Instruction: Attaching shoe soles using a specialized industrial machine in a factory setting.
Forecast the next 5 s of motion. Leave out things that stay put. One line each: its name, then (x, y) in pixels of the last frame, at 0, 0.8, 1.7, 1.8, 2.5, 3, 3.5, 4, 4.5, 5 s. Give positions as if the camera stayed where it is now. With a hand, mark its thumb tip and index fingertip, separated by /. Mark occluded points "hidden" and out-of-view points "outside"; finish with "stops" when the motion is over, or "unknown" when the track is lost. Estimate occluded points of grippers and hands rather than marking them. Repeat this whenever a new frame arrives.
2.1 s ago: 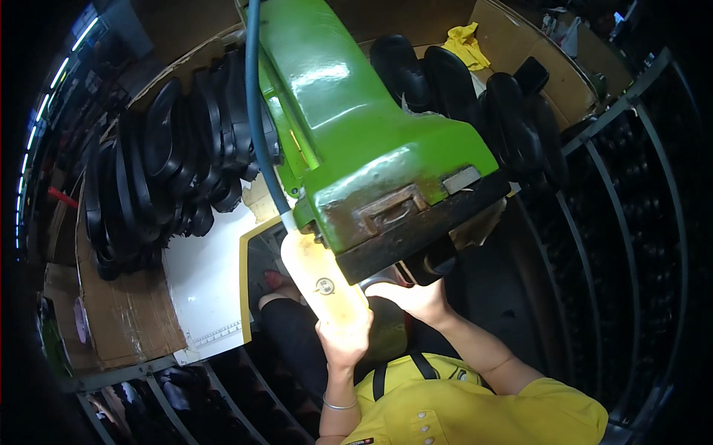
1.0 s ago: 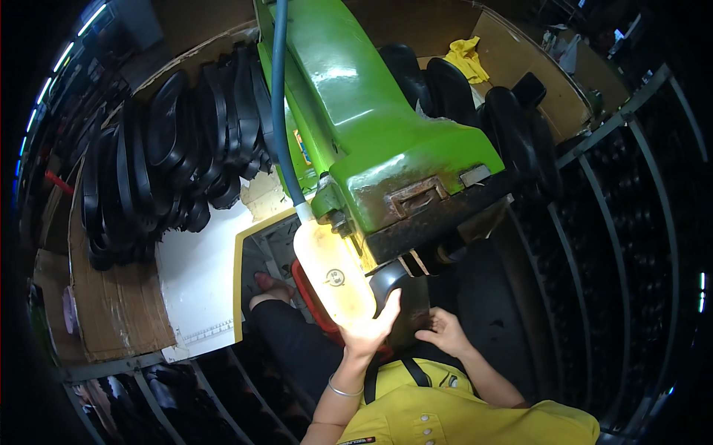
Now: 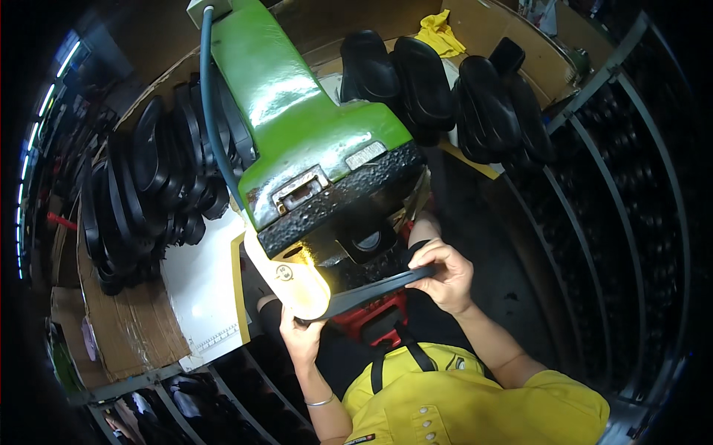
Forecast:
black rubber shoe sole: (368, 293) (328, 322) (344, 312) (330, 320) (366, 293) (387, 281) (396, 275) (422, 280) (383, 279) (414, 280)
left hand: (329, 315)/(309, 299) (292, 347)/(277, 335) (289, 334)/(272, 315) (278, 347)/(263, 330) (343, 319)/(334, 304) (394, 307)/(386, 281) (383, 269)/(369, 264) (354, 270)/(345, 271) (348, 301)/(336, 290) (352, 278)/(356, 284)
right hand: (406, 282)/(419, 263) (367, 258)/(391, 233) (396, 235)/(411, 232) (379, 247)/(396, 244) (373, 287)/(392, 247) (394, 285)/(405, 236) (421, 298)/(418, 278) (472, 303)/(463, 286) (426, 278)/(426, 264) (459, 276)/(462, 262)

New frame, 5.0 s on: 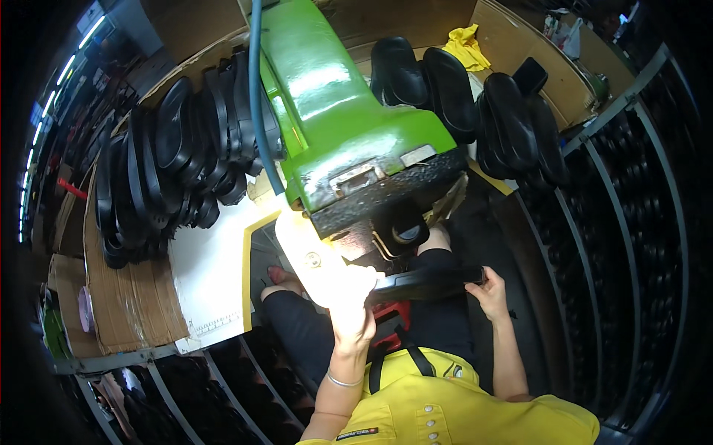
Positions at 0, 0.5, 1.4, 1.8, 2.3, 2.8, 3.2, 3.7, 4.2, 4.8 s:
black rubber shoe sole: (426, 283) (473, 275) (549, 132) stops
black rubber shoe sole: (218, 112) (218, 112) (218, 112) (215, 111) (203, 123) (334, 287) (391, 298) (423, 292) (446, 275) (427, 274)
left hand: (368, 274)/(371, 280) (397, 260)/(402, 267) (303, 251)/(304, 253) (250, 134)/(222, 135) (200, 171)/(202, 168) (359, 340)/(352, 328) (368, 286)/(357, 270) (383, 268)/(376, 264) (393, 274)/(379, 252) (387, 290)/(365, 263)
right hand: (467, 285)/(471, 272) (499, 293)/(503, 275) (564, 179)/(570, 180) (493, 213)/(506, 200) (418, 247)/(422, 231) (339, 316)/(336, 290) (413, 323)/(408, 306) (453, 329)/(450, 312) (515, 266)/(520, 246) (496, 207)/(498, 189)

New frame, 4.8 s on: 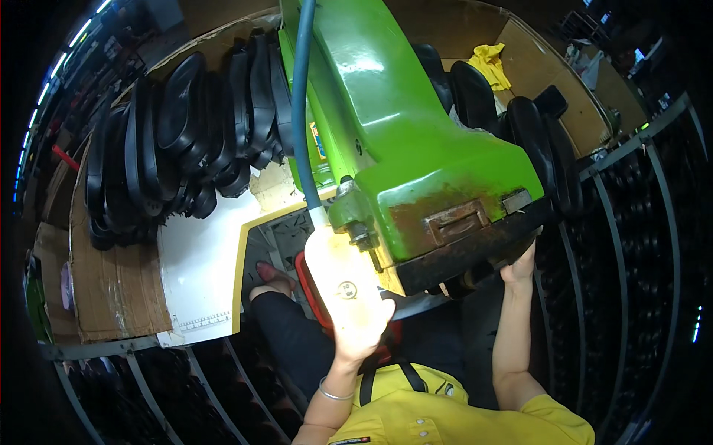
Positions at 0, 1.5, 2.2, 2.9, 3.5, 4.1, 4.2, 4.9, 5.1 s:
black rubber shoe sole: (435, 298) (377, 327) (404, 311) (411, 320) (431, 296) (405, 306) (395, 310) (383, 309) (390, 289)
left hand: (388, 307)/(367, 278) (324, 349)/(318, 333) (393, 291)/(387, 275) (387, 291)/(364, 260) (374, 306)/(356, 276) (345, 303)/(333, 279) (319, 310)/(309, 286) (369, 339)/(360, 307) (388, 295)/(379, 279)
right hand: (507, 234)/(510, 216) (438, 271)/(442, 242) (427, 272)/(439, 271) (436, 350)/(438, 331) (504, 244)/(505, 227) (489, 233)/(491, 215) (468, 244)/(472, 227) (389, 296)/(401, 272) (407, 279)/(421, 257)

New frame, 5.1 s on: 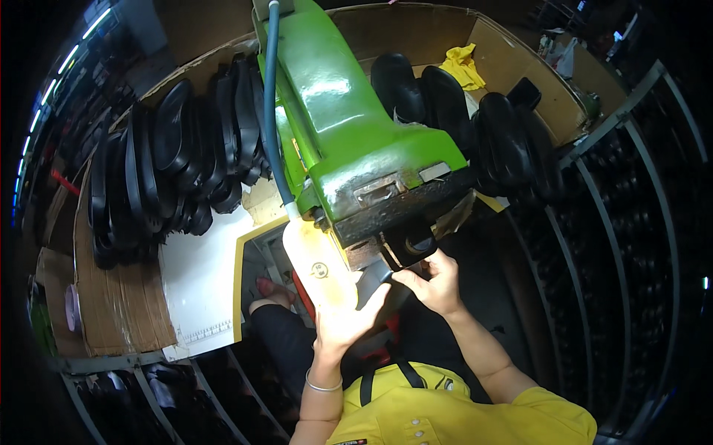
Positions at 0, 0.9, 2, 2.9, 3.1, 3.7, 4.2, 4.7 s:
black rubber shoe sole: (377, 287) (398, 313) (388, 297) (455, 88) (419, 76) (396, 81) stops
black rubber shoe sole: hidden hidden hidden hidden hidden (225, 116) (214, 130) (287, 243)
left hand: (376, 294)/(365, 279) (376, 291)/(366, 283) (313, 314)/(302, 302) (412, 142)/(411, 142) (389, 118)/(397, 120) (254, 151)/(230, 147) (228, 147)/(222, 157) (347, 295)/(331, 271)
right hand: (391, 276)/(402, 254) (411, 358)/(407, 343) (447, 277)/(457, 265) (472, 225)/(477, 207) (460, 234)/(460, 223) (429, 268)/(428, 265) (409, 283)/(407, 280) (383, 310)/(376, 287)

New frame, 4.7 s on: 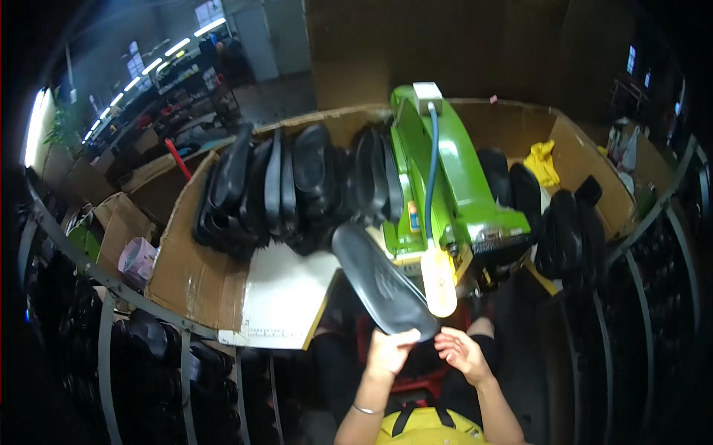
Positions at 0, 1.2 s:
black rubber shoe sole: (382, 284) (453, 364)
left hand: (417, 336)/(410, 315) (460, 327)/(448, 337)
right hand: (442, 356)/(441, 337) (444, 403)/(444, 388)

